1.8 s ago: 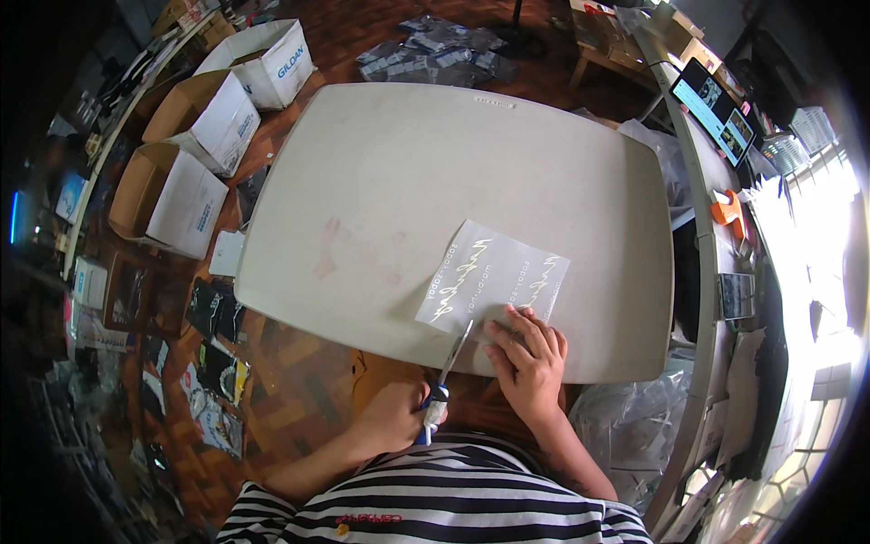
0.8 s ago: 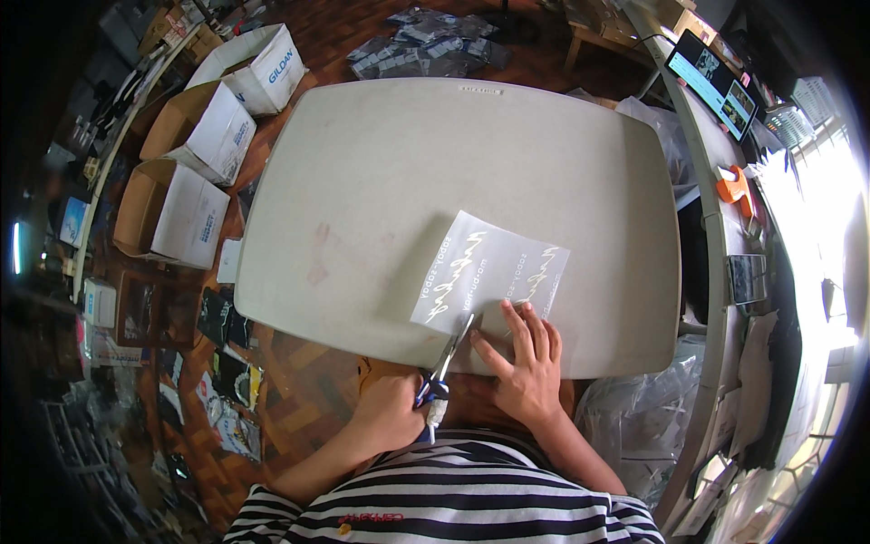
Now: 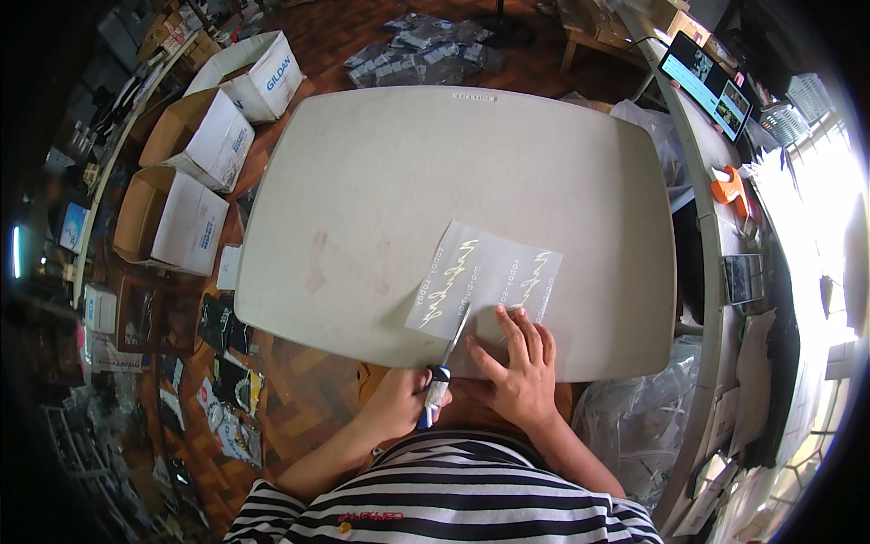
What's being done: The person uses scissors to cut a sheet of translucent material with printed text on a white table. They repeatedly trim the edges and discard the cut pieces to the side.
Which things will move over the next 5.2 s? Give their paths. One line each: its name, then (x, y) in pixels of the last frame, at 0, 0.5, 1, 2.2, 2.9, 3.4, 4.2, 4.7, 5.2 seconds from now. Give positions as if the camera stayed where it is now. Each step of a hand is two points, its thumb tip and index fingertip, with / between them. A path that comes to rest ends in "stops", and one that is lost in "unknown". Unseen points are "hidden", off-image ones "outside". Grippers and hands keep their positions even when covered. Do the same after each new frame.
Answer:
blue-handled scissors: (442, 371) (452, 341) (461, 300) (348, 364) (400, 408) (413, 395) (407, 402) (410, 404) (403, 381)
small translucent sheet with yellow lettering: (485, 286) (486, 288) (503, 277) (580, 287) stops
translucent label piece with yellow lettering: hidden hidden hidden (419, 203) (483, 331) (474, 328) (469, 338) stops
left hand: (445, 388)/(442, 398) (461, 361)/(459, 376) (477, 317)/(471, 333) (361, 395)/(367, 391) (408, 442)/(409, 438) (420, 415)/(416, 427) (404, 425)/(389, 423) (411, 425)/(408, 429) (413, 402)/(414, 415)
right hand: (466, 386)/(470, 344) (469, 380)/(470, 342) (462, 379)/(474, 349) (386, 255)/(413, 222) (440, 377)/(444, 330) (436, 377)/(438, 324) (440, 386)/(432, 337) (435, 388)/(423, 348) (445, 384)/(421, 355)

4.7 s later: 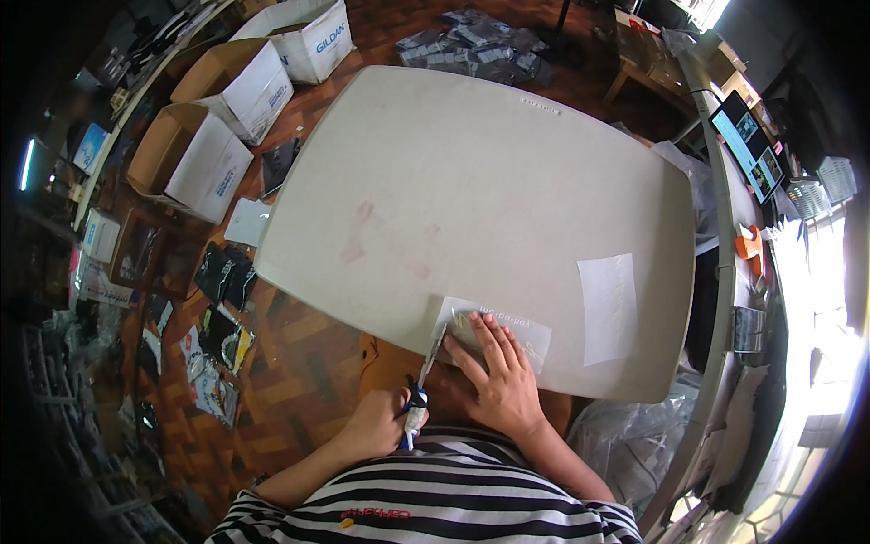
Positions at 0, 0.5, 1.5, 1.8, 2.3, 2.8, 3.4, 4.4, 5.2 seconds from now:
blue-handled scissors: (417, 392) (419, 368) (446, 360) (421, 396) (435, 393) (436, 393) (445, 373) (471, 279) (419, 397)
small translucent sheet with yellow lettering: (608, 309) (608, 309) (611, 297) (539, 277) (504, 290) (503, 291) (503, 291) (507, 286) (512, 332)
left hand: (415, 414)/(410, 417) (427, 391)/(424, 403) (450, 393)/(452, 394) (423, 418)/(411, 420) (440, 416)/(428, 429) (434, 414)/(424, 422) (454, 390)/(447, 408) (482, 302)/(473, 314) (423, 418)/(413, 431)
right hand: (450, 380)/(449, 338) (460, 378)/(444, 345) (625, 349)/(648, 321) (520, 339)/(542, 297) (480, 375)/(492, 334) (473, 380)/(481, 339) (479, 378)/(476, 346) (483, 380)/(482, 352) (497, 361)/(508, 324)

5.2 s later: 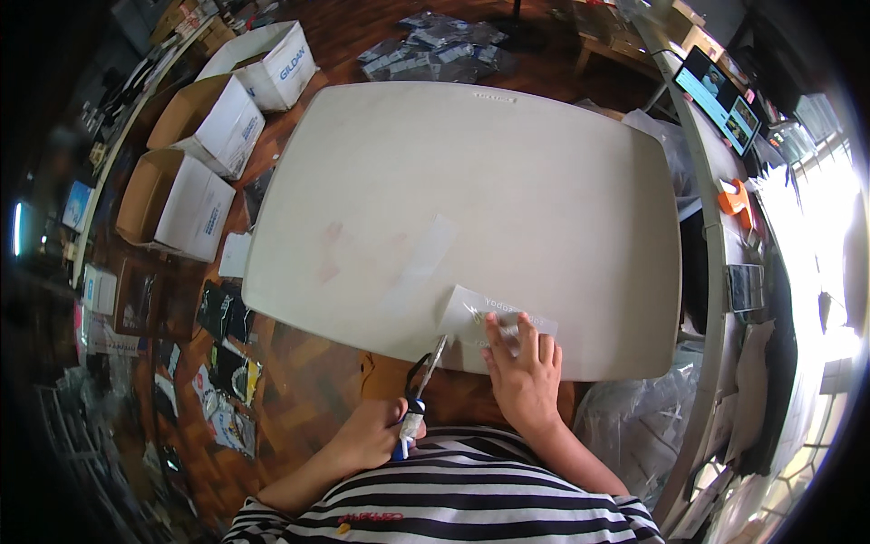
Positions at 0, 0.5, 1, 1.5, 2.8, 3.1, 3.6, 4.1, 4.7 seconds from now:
blue-handled scissors: (415, 403) (429, 395) (429, 393) (433, 379) (393, 356) (330, 348) (426, 322) (416, 351) (429, 355)
left hand: (421, 422)/(415, 436) (435, 414)/(427, 428) (436, 414)/(434, 426) (444, 400)/(440, 412) (388, 387)/(395, 389) (335, 381)/(346, 380) (424, 354)/(425, 357) (426, 377)/(426, 378) (437, 380)/(433, 379)
right hand: (488, 357)/(492, 319) (496, 349)/(494, 316) (474, 370)/(474, 333) (468, 379)/(458, 343) (466, 317)/(474, 260) (418, 293)/(409, 253) (624, 450)/(645, 441) (799, 348)/(806, 343) (813, 268)/(811, 270)

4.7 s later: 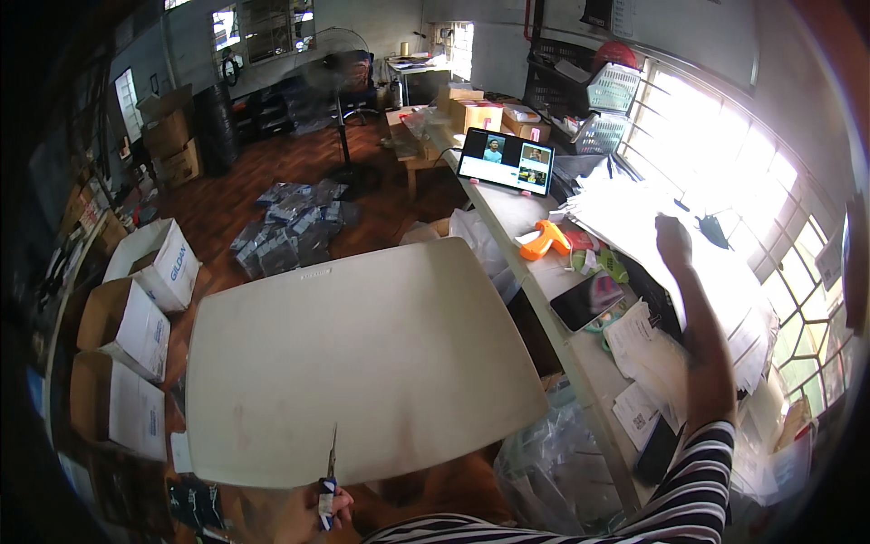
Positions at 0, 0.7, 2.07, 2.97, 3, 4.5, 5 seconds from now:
blue-handled scissors: (329, 483) (312, 516) (354, 508) (347, 505) (346, 504) (321, 404) (354, 404)
large translucent printed sheet: hidden (306, 394) (294, 416) (295, 412) (296, 411) (343, 398) (375, 397)
left hand: (342, 498)/(342, 499) (328, 526)/(334, 529) (364, 521)/(368, 530) (358, 516)/(362, 528) (357, 515)/(362, 527) (334, 413)/(336, 427) (368, 408)/(372, 419)
right hand: (655, 221)/(656, 224) (338, 446)/(333, 431) (361, 458)/(353, 441) (367, 480)/(351, 457) (368, 479)/(351, 456) (357, 490)/(351, 460) (391, 474)/(386, 459)

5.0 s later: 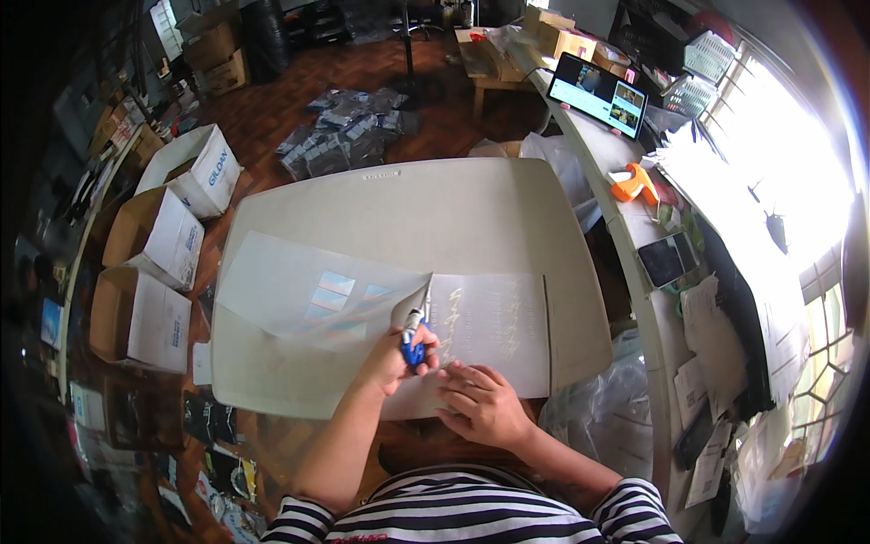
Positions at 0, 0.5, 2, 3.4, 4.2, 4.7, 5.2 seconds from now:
blue-handled scissors: (416, 326) (418, 384) (359, 383) (380, 452) (375, 436) (382, 446) (386, 445)
large translucent printed sheet: (462, 326) (512, 328) (512, 328) (387, 345) (407, 338) (401, 333) (398, 335)
translucent sheet with blue rectangles: hidden (324, 269) (784, 353) hidden hidden hidden hidden
left hand: (432, 333)/(433, 346) (431, 425)/(439, 425) (370, 411)/(373, 403) (393, 471)/(387, 477) (384, 450)/(385, 461) (390, 463)/(379, 466) (390, 462)/(382, 462)
right hand: (443, 411)/(442, 394) (365, 315)/(361, 277) (779, 400)/(791, 398) (418, 392)/(407, 369) (400, 432)/(384, 393) stops

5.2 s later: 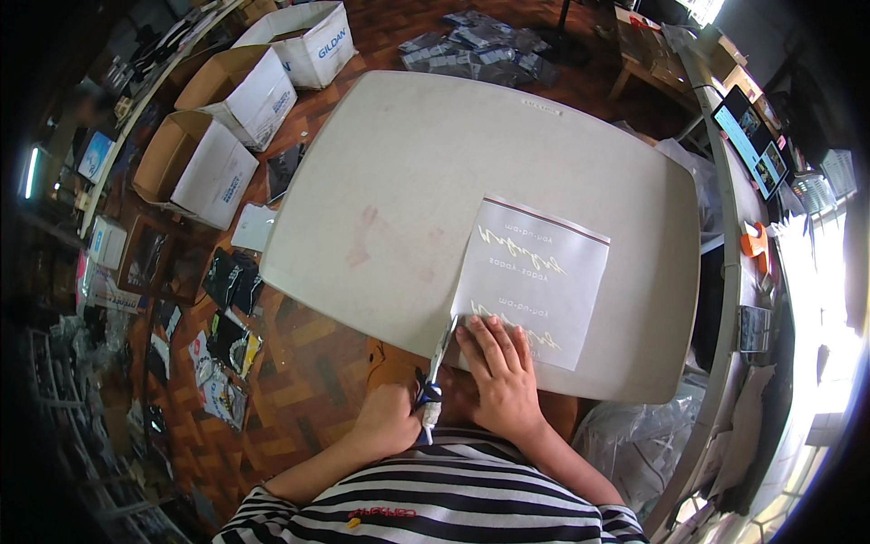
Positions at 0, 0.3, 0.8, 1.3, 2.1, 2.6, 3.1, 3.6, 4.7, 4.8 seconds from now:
blue-handled scissors: (431, 385) (433, 378) (444, 316) (447, 277) (410, 383) (428, 381) (425, 381) (432, 348) (438, 312) (437, 311)
large translucent printed sheet: (531, 282) (531, 282) (530, 280) (529, 280) (525, 268) (513, 271) stops
left hand: (428, 405)/(418, 401) (443, 401)/(434, 408) (460, 336)/(458, 347) (463, 297)/(458, 308) (420, 410)/(418, 412) (434, 403)/(427, 410) (433, 400)/(428, 413) (446, 367)/(444, 379) (448, 332)/(452, 341) (449, 330)/(453, 341)
right hand: (458, 381)/(462, 332) (474, 375)/(461, 331) (461, 376)/(459, 337) (463, 375)/(458, 334) (491, 362)/(515, 310) (451, 381)/(467, 325) (451, 374)/(464, 325) (459, 379)/(460, 327) (455, 378)/(459, 338) (456, 378)/(460, 341)

